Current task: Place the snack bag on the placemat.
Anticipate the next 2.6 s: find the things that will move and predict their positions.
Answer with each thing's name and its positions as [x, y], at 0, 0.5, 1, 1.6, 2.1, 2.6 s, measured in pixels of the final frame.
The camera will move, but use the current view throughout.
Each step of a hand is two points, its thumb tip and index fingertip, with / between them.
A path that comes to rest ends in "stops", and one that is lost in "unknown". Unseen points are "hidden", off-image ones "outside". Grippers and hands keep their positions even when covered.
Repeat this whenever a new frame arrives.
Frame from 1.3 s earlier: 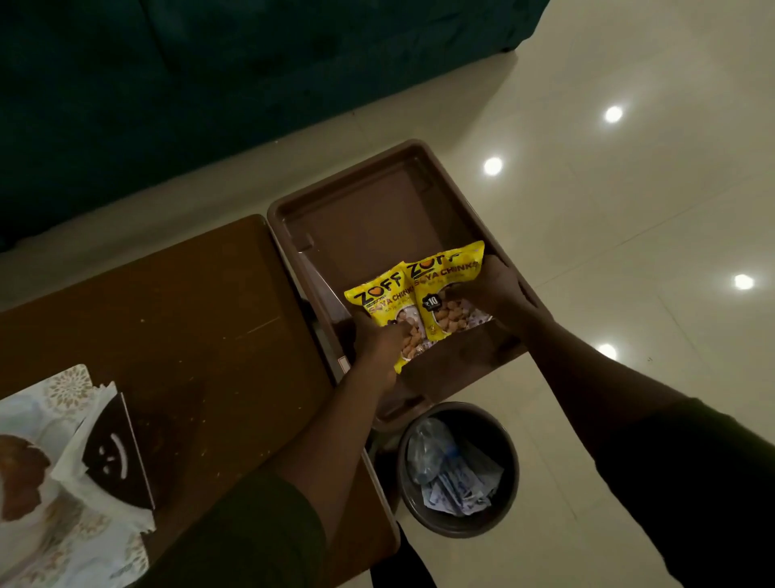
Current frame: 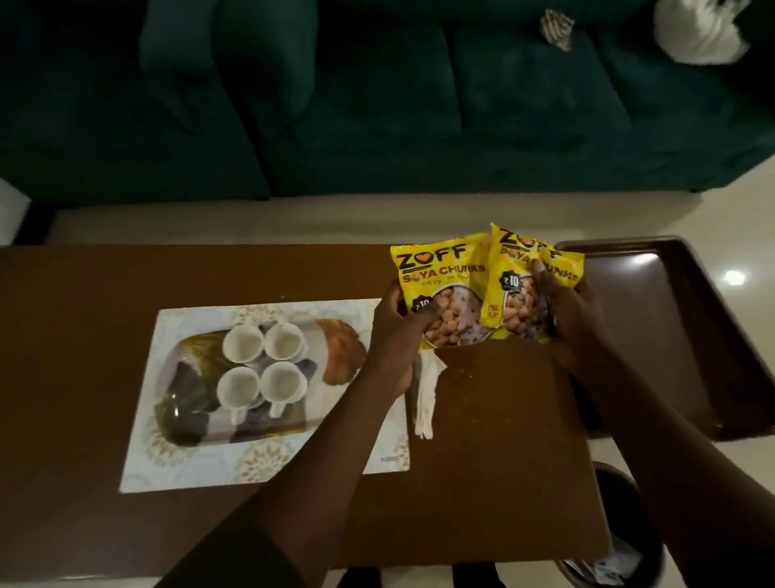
yellow Zoff soya chunks bag: [443, 291] [256, 308] [162, 399] [195, 388] stops
yellow Zoff soya chunks bag: [528, 282] [398, 295] [353, 347] [344, 360] [335, 363] [336, 366]
left hand: [448, 304]/[434, 280] [243, 316]/[243, 303] [141, 408]/[145, 397] [173, 391]/[174, 383] [178, 388]/[160, 375] [184, 390]/[163, 377]
right hand: [533, 262]/[527, 258] [401, 271]/[415, 262] [357, 331]/[378, 316] [349, 343]/[365, 326] [342, 352]/[365, 335] [354, 362]/[366, 347]

